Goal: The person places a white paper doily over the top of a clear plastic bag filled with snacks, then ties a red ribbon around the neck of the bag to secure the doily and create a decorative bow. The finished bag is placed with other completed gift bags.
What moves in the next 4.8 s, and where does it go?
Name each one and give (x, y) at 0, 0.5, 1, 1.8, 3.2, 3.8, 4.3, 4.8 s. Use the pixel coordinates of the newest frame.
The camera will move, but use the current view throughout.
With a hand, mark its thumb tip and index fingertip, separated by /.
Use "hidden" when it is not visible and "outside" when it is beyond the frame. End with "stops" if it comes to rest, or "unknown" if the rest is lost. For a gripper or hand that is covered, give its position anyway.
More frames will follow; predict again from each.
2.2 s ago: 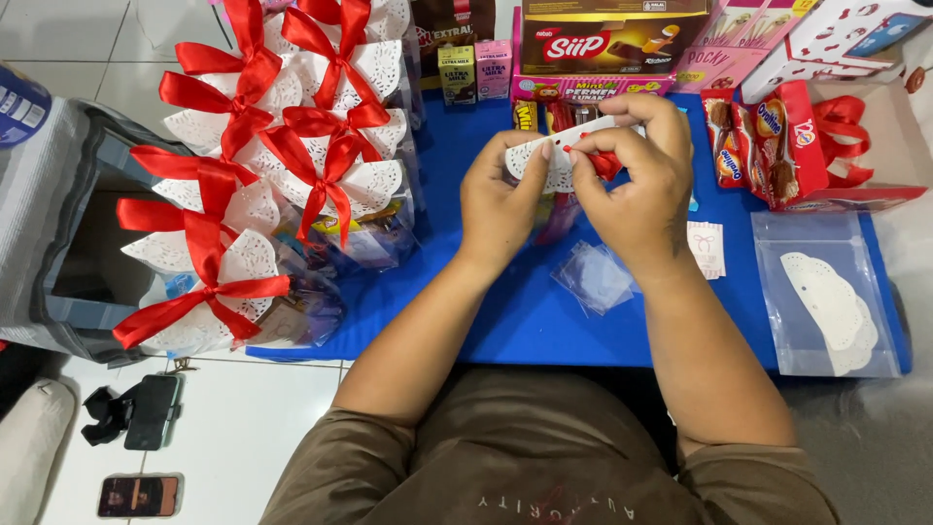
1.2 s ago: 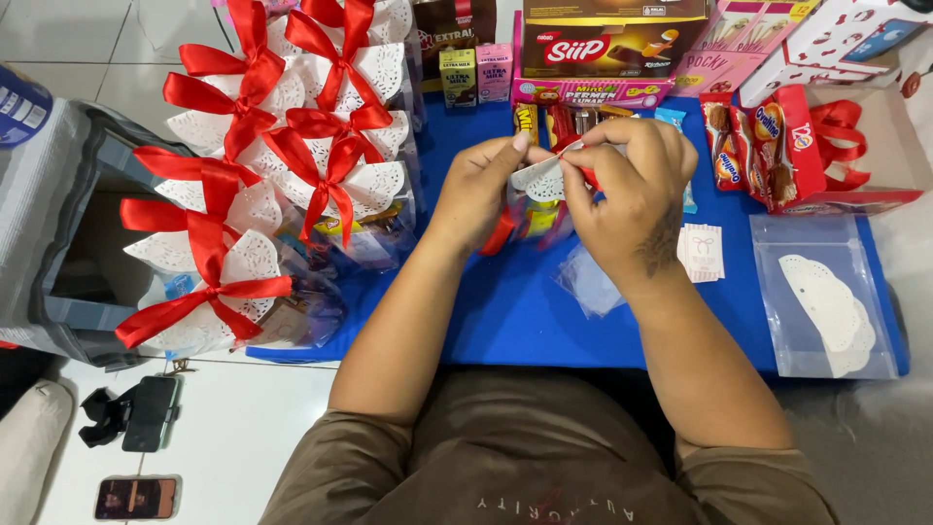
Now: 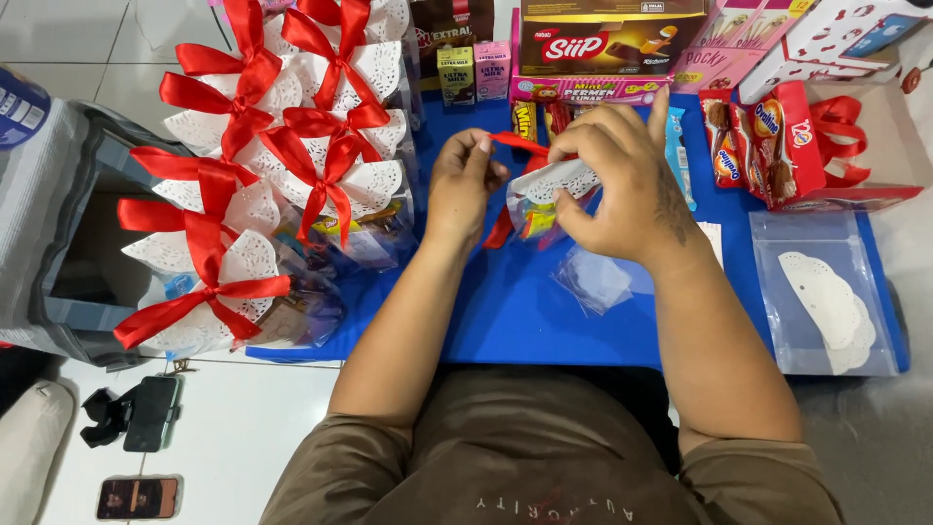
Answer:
clear plastic bag of snacks: (539, 222) (556, 213) (554, 214) (545, 218) (549, 198) (540, 180) stops
white paper doily: (557, 179) (577, 149) (552, 165) (567, 178) (555, 141) (545, 141) (556, 125) (542, 127)
red satin ribbon: (525, 149) (537, 168) (537, 188) (560, 193) (553, 147) (545, 155) (544, 159) (544, 165)
left hand: (483, 139)/(487, 140) (547, 209)/(540, 208) (543, 187)/(528, 154) (539, 162)/(538, 150) (523, 131)/(522, 129) (515, 146)/(468, 89) (529, 140)/(520, 130) (523, 185)/(481, 170)
right hand: (559, 192)/(556, 163) (541, 220)/(582, 189) (586, 204)/(581, 188) (670, 120)/(614, 140) (615, 69)/(614, 57) (546, 202)/(558, 211) (549, 212)/(557, 211) (578, 173)/(599, 161)

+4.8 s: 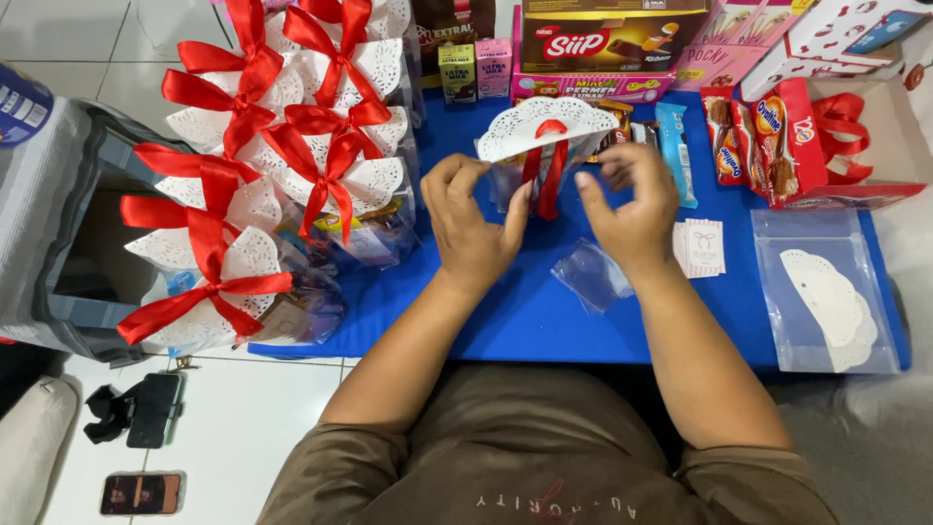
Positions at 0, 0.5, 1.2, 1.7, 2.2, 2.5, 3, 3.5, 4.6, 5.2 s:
clear plastic bag of snacks: (536, 178) (523, 163) (541, 177) (539, 179) (533, 170) stops
left hand: (526, 183)/(484, 168) (537, 190)/(531, 179) (509, 176)/(508, 166) (487, 124)/(492, 123) (539, 184)/(515, 153) (546, 180)/(536, 170) (553, 191)/(539, 191) (551, 196)/(540, 167) (542, 180)/(543, 169) (559, 198)/(549, 164)
right hand: (580, 171)/(602, 159) (554, 119)/(564, 115) (611, 143)/(621, 143) (609, 108)/(592, 126) (570, 169)/(583, 155) (565, 178)/(571, 175) (561, 186)/(555, 185) (545, 201)/(540, 202) (566, 163)/(580, 141) (558, 169)/(562, 161)

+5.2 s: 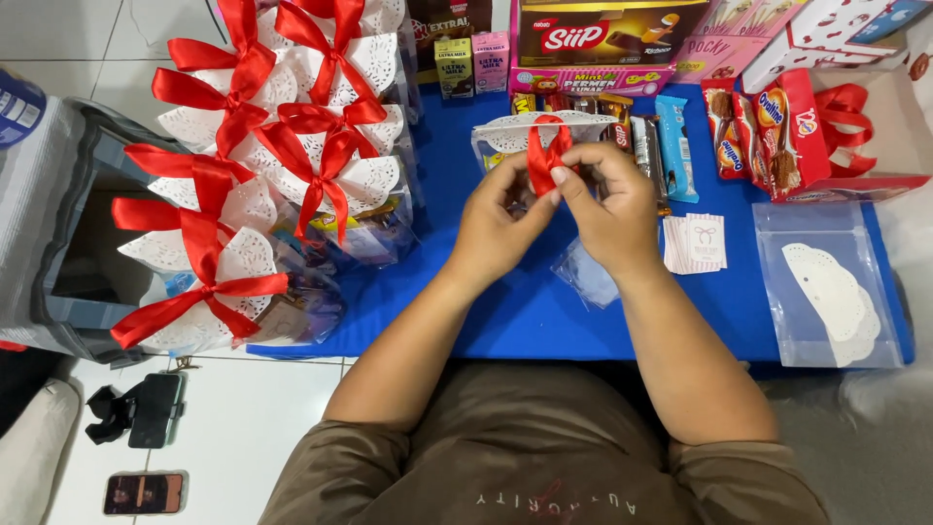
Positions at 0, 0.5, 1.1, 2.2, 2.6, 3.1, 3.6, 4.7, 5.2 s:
clear plastic bag of snacks: (525, 160) (525, 160) (525, 160) (550, 170) (556, 167) (544, 168) (544, 168) (560, 175) (532, 185)
white paper doily: (542, 130) (542, 130) (542, 130) (550, 126) (547, 125) (550, 128) (550, 128) (582, 124) (550, 141)
red satin ribbon: (545, 160) (554, 150) (545, 114) (546, 129) (550, 119) (545, 142) (555, 143) (563, 124) (562, 149)
left hand: (557, 193)/(546, 158) (518, 190)/(528, 187) (519, 196)/(518, 194) (516, 155)/(475, 116) (538, 145)/(532, 136) (535, 196)/(517, 155) (533, 171)/(542, 146) (549, 130)/(558, 117) (499, 146)/(487, 122)
right hand: (555, 164)/(559, 156) (598, 124)/(602, 124) outside (612, 76)/(600, 54) (603, 72)/(575, 60) (567, 172)/(570, 138) (568, 167)/(570, 140) (581, 135)/(584, 127) (585, 141)/(585, 135)

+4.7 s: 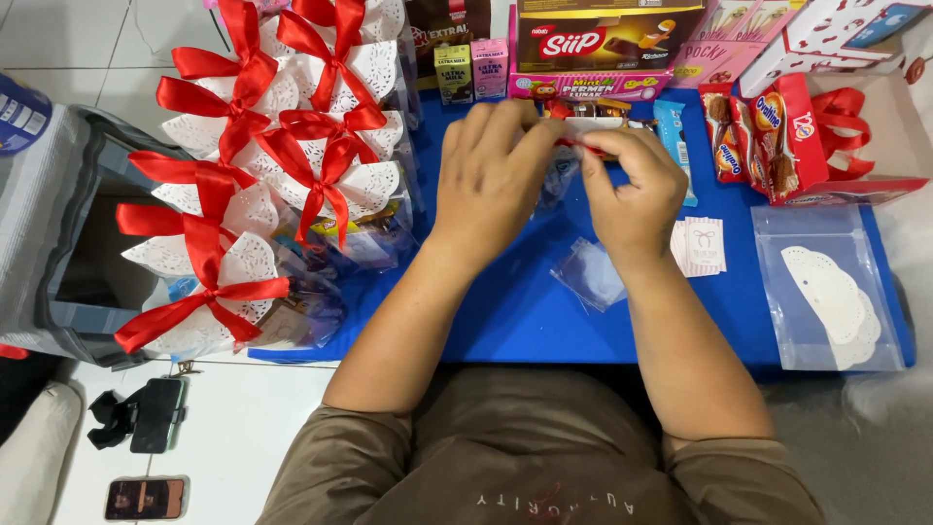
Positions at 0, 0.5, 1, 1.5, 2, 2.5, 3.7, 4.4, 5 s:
clear plastic bag of snacks: (558, 181) (531, 191) (530, 223) (522, 227) (513, 224) (508, 217) (504, 216) stops
white paper doily: (580, 131) (548, 148) (544, 182) stops
red satin ribbon: (561, 131) (560, 155) (559, 186) (559, 192) (558, 192) (558, 187) (567, 207) stops
left hand: (547, 136)/(556, 124) (498, 152)/(486, 129) (534, 237)/(516, 210) (566, 248)/(559, 193) (557, 199)/(560, 213) (558, 193)/(564, 204) (559, 191)/(570, 200) (564, 197)/(568, 207) (568, 200)/(571, 214)
right hand: (579, 141)/(582, 134) (583, 147)/(583, 141) (587, 167)/(590, 171) (578, 195)/(580, 185) (577, 200)/(579, 187) (599, 154)/(575, 127) (584, 277)/(602, 238) (575, 254)/(591, 236) (608, 194)/(598, 192)

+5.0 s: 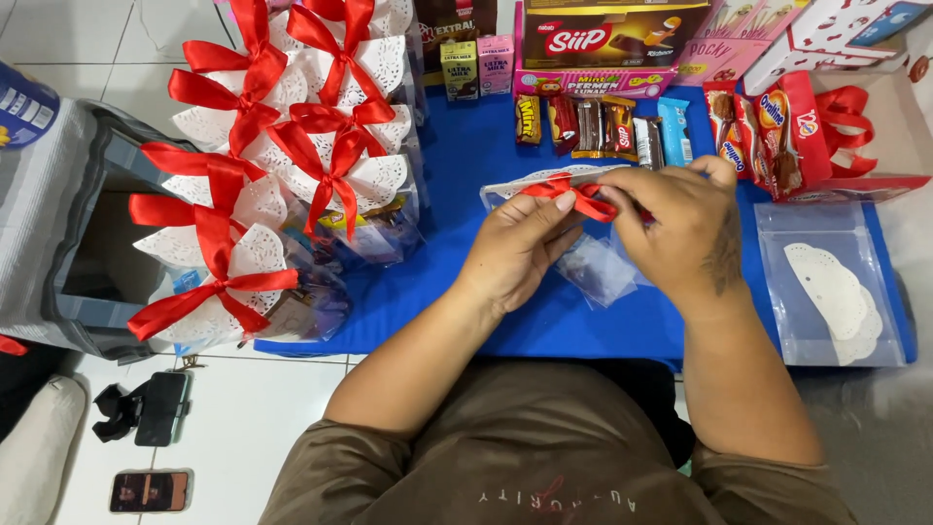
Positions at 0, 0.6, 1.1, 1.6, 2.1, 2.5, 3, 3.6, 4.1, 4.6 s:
clear plastic bag of snacks: (504, 204) (505, 197) (506, 195) (503, 196) (529, 223) (521, 214) (551, 223) stops
left hand: (572, 193)/(575, 206) (567, 191)/(569, 198) (566, 190)/(567, 201) (566, 196)/(570, 203) (554, 213)/(553, 200) (557, 198)/(553, 195) (559, 195)/(562, 197) (554, 200)/(562, 192) (545, 201)/(563, 192) (544, 199)/(562, 188)
right hand: (612, 186)/(602, 184) (551, 255)/(546, 242) (584, 209)/(591, 196) (576, 191)/(583, 196) (573, 193)/(582, 196) (571, 194)/(578, 200) (580, 191)/(575, 191) (576, 188)/(569, 188) (569, 190)/(575, 182) (559, 189)/(566, 179)

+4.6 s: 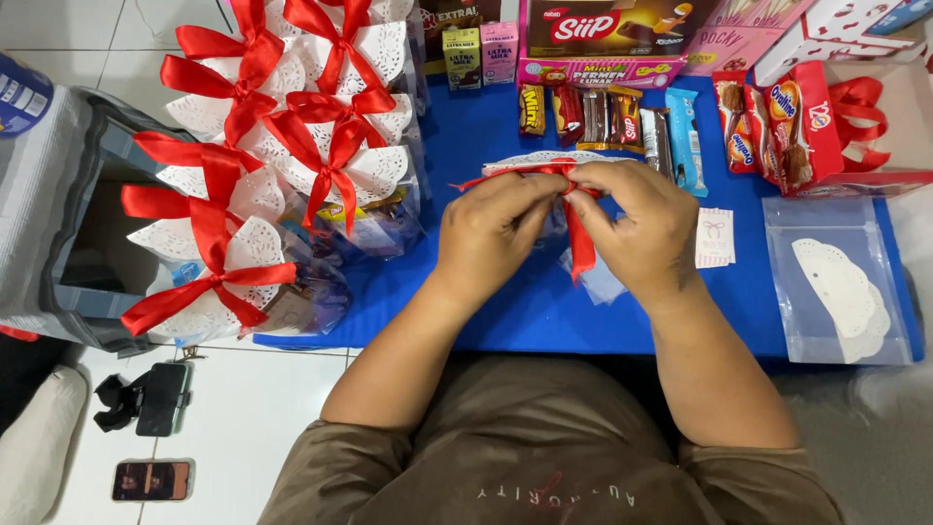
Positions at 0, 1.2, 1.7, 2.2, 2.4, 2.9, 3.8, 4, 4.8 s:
white paper doily: (557, 160) (559, 156) (558, 156) (558, 161) (559, 161) (561, 160) (564, 163) (563, 194) (555, 191)
red satin ribbon: (570, 182) (570, 181) (569, 179) (564, 177) (563, 176) (562, 175) (571, 173) (588, 169) (581, 135)
left hand: (548, 192)/(567, 182) (559, 189)/(562, 176) (555, 187)/(559, 178) (541, 187)/(543, 180) (531, 190)/(534, 184) (509, 192)/(512, 183) (511, 186)/(517, 179) (514, 165)/(520, 174) (565, 136)/(567, 137)
right hand: (564, 182)/(571, 172) (571, 184)/(574, 183) (571, 184)/(568, 181) (581, 177)/(574, 180) (599, 172)/(601, 166) (628, 159)/(638, 152) (630, 159)/(637, 152) (651, 150)/(652, 135) (576, 143)/(601, 118)

